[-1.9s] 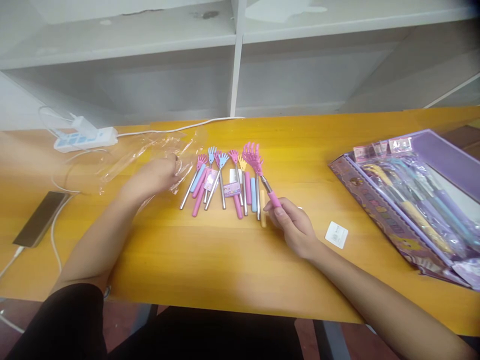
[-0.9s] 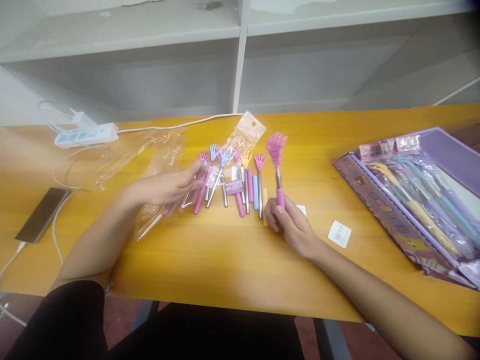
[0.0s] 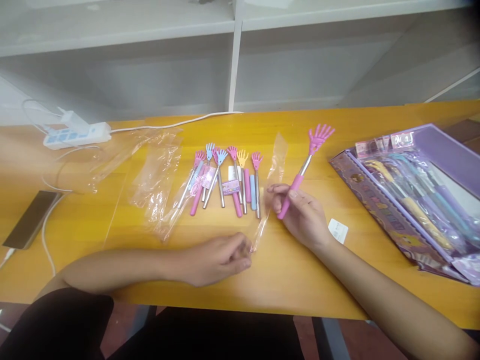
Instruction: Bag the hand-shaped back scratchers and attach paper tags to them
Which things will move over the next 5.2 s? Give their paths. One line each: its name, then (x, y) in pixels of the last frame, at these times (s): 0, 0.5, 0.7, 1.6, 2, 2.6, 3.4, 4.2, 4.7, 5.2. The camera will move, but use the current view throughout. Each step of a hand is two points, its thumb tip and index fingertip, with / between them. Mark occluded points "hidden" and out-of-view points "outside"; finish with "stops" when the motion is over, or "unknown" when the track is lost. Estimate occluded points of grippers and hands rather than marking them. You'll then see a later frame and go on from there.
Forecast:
pink hand-shaped back scratcher: (304, 168) (315, 170) (315, 169) (295, 173) (266, 187) (256, 233) hidden (262, 235) stops
clear plastic bag with hang-hole header: (268, 195) (271, 183) (275, 183) (231, 200) (228, 183) stops
left hand: (254, 262)/(250, 256) (218, 205)/(223, 220) (209, 187)/(210, 200) (235, 215)/(219, 201) (231, 205)/(229, 194) (226, 201)/(228, 182) (229, 201)/(229, 179) (226, 194)/(227, 183) (225, 197)/(234, 190) (226, 195)/(232, 184)
right hand: (288, 191)/(274, 191) (290, 189)/(283, 192) (289, 189)/(282, 193) (279, 197)/(268, 194) (273, 212)/(266, 183) (272, 251)/(283, 269) unknown

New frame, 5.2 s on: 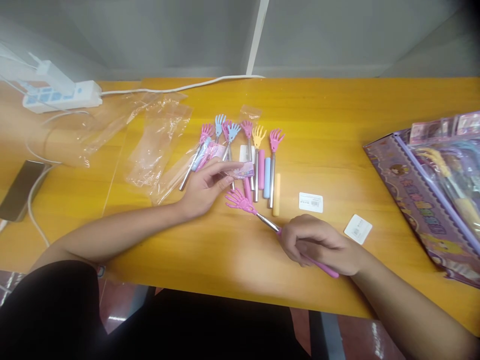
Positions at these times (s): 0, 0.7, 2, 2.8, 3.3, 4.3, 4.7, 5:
pink hand-shaped back scratcher: (273, 226) (267, 218) (286, 184) (300, 201) (285, 220) (309, 191) stops
clear plastic bag with hang-hole header: (241, 162) (243, 158) (258, 191) (261, 192) (235, 193) (239, 200) (238, 203) (241, 199)
left hand: (236, 179)/(244, 166) (234, 176)/(240, 170) (249, 213)/(257, 210) (247, 209)/(264, 194) unknown
right hand: (291, 243)/(305, 264) (281, 235)/(289, 253) (257, 217)/(260, 209) (272, 219)/(268, 222) (274, 221)/(274, 227) (273, 209)/(271, 211) stops

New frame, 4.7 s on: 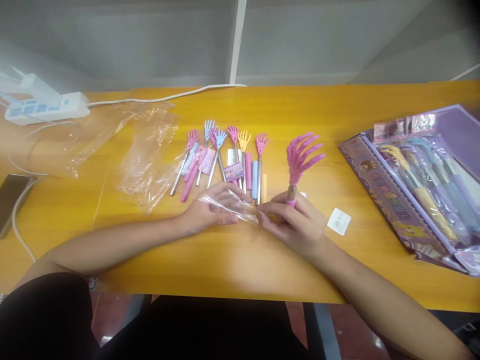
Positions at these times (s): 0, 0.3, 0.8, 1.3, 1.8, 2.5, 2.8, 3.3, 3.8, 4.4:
pink hand-shaped back scratcher: (293, 190) (291, 189) (292, 199) (291, 206) (291, 211) (282, 213) (275, 209) (263, 213) (249, 214) (234, 200)
clear plastic bag with hang-hole header: (227, 205) (230, 200) (212, 185) (197, 179) (188, 183) (191, 185) (193, 182) (197, 184) (206, 184) (198, 170)
left hand: (239, 224)/(243, 197) (241, 219)/(242, 198) (228, 201)/(226, 179) (218, 192)/(209, 166) (220, 205)/(208, 174) (228, 208)/(221, 180) (232, 208)/(227, 177) (236, 209)/(230, 189) (240, 213)/(233, 204) (224, 190)/(219, 185)
right hand: (260, 209)/(259, 210) (259, 209)/(259, 210) (317, 226)/(318, 246) (332, 221)/(337, 243) (357, 204)/(345, 239) (354, 216)/(332, 241) (326, 221)/(318, 237) (298, 233)/(301, 243) (269, 250)/(267, 249) (268, 244)/(254, 248)

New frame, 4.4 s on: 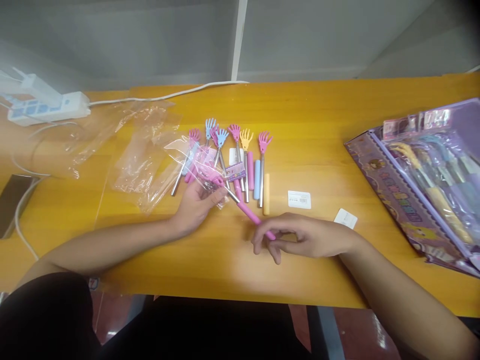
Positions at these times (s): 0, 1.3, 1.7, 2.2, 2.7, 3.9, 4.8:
pink hand-shaped back scratcher: (236, 200) (226, 198) (227, 187) (226, 183) (228, 193) (227, 192) (243, 188)
clear plastic bag with hang-hole header: (199, 170) (222, 192) (223, 184) (224, 183) (224, 184) (223, 181) (240, 170)
left hand: (226, 190)/(221, 185) (248, 261)/(245, 255) (249, 252)/(245, 243) (250, 243)/(249, 232) (248, 225)/(249, 226) (248, 229)/(250, 224) (247, 223)/(252, 212)
right hand: (271, 246)/(257, 249) (251, 249)/(253, 237) (253, 254)/(248, 232) (258, 243)/(251, 239) (255, 248)/(247, 242) (247, 233)/(263, 235) (252, 234)/(246, 243)

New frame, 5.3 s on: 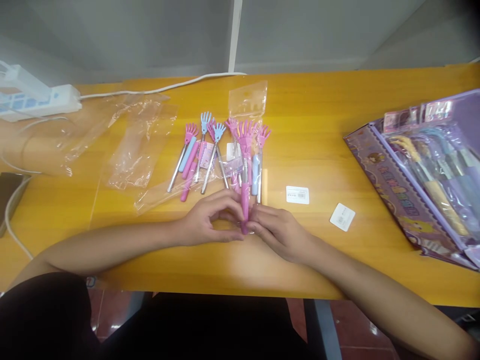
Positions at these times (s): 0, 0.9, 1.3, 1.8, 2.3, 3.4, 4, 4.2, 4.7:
pink hand-shaped back scratcher: (245, 182) (240, 182) (239, 182) (238, 183) (242, 191) (257, 178) (244, 191) (246, 191) (248, 202)
clear plastic bag with hang-hole header: (246, 162) (239, 168) (237, 166) (237, 164) (240, 164) (260, 160) (246, 171) (247, 172) (251, 182)
left hand: (243, 242)/(243, 220) (242, 227)/(235, 226) (237, 234)/(238, 228) (238, 226)/(230, 229) (239, 231)/(230, 233) (237, 221)/(232, 207) (244, 244)/(241, 244) (242, 239)/(243, 245) (240, 253)/(239, 261)
right hand: (248, 227)/(247, 234) (247, 228)/(250, 237) (248, 226)/(250, 235) (247, 228)/(246, 236) (245, 232)/(244, 238) (251, 226)/(241, 234) (244, 236)/(238, 242) (244, 237)/(236, 242) (250, 239)/(245, 242)

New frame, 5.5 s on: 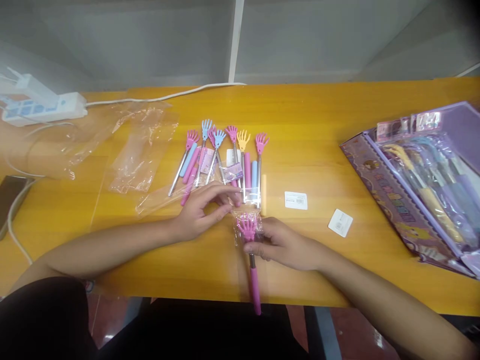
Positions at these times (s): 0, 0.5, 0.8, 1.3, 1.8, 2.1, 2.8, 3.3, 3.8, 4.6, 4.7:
pink hand-shaped back scratcher: (252, 263) (253, 266) (249, 262) (243, 265) (241, 263) (242, 260) (242, 259) (244, 255) (242, 257) (231, 274) (231, 274)
clear plastic bag with hang-hole header: (251, 248) (251, 252) (246, 250) (241, 253) (240, 253) (240, 249) (241, 249) (243, 246) (241, 248) (230, 261) (231, 261)
left hand: (231, 210)/(242, 193) (232, 208)/(233, 206) (229, 202)/(230, 201) (224, 198)/(228, 203) (222, 194)/(232, 202) (230, 207)/(239, 193) (228, 207)/(234, 197) (226, 203)/(235, 199) (229, 199)/(234, 200) (223, 202)/(227, 209) (222, 201)/(225, 208)
right hand: (243, 248)/(255, 251) (242, 252)/(253, 251) (244, 233)/(240, 204) (244, 243)/(238, 244) (244, 243)/(235, 242) (247, 237)/(239, 238) (248, 235)/(241, 237) (250, 232)/(244, 232) (247, 236)/(241, 237) (245, 261)/(227, 256) (245, 262)/(226, 257)

